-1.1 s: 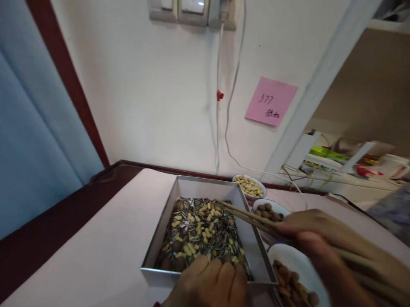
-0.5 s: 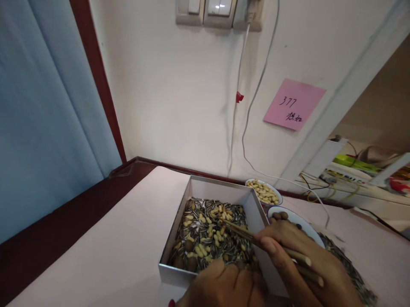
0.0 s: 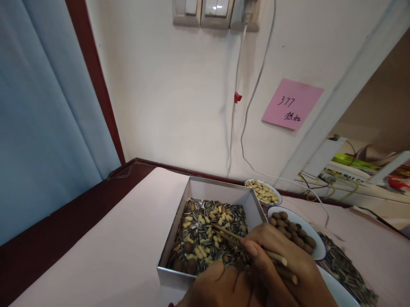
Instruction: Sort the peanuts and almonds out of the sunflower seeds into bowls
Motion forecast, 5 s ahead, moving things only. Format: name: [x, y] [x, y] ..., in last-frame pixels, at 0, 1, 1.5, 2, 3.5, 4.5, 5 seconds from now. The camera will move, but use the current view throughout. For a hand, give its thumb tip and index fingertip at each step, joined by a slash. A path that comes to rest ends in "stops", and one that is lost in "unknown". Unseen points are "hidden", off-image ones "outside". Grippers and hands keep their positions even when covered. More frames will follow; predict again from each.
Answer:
pair of wooden chopsticks: [251, 248] [291, 247] [303, 250] [318, 255] [280, 243] hidden hidden
left hand: [253, 278]/[251, 295] [259, 281]/[254, 279] unknown
right hand: [254, 245]/[252, 263] [300, 243]/[294, 259] unknown

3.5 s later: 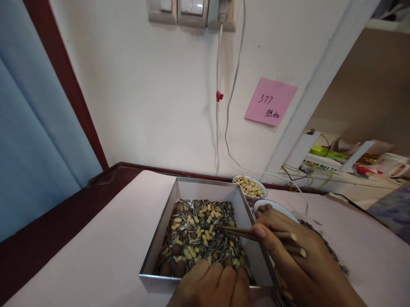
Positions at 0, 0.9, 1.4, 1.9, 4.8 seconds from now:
pair of wooden chopsticks: [259, 236] hidden hidden [262, 237] [282, 237]

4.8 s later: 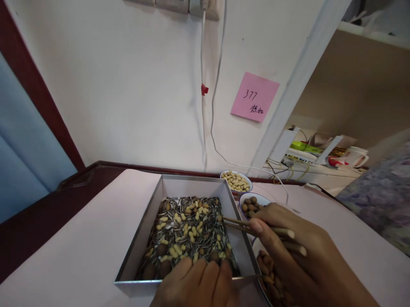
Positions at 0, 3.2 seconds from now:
pair of wooden chopsticks: [261, 230] [232, 238]
right hand: [253, 222]/[259, 245] [229, 231]/[227, 250]

